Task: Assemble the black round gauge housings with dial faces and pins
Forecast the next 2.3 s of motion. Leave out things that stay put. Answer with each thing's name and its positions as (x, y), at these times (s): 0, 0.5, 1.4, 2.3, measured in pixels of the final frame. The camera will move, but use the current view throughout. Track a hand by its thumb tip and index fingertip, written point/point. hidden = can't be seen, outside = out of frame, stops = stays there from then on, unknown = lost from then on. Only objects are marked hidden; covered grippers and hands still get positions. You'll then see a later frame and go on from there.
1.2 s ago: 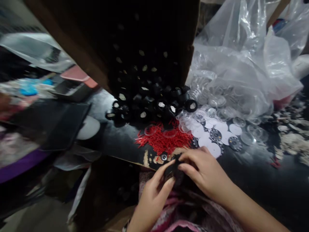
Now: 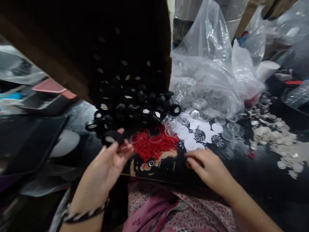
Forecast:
black round gauge housing: (113, 139) (160, 168) (166, 165) (170, 167)
round dial face with white back: (191, 144) (199, 146) (167, 168) (170, 170)
left hand: (123, 141)/(125, 134) (154, 160)/(161, 159) (163, 165)/(166, 154) (167, 165)/(170, 155)
right hand: (190, 158)/(185, 156) (199, 148)/(196, 141) (171, 159)/(168, 162) (175, 161)/(172, 163)

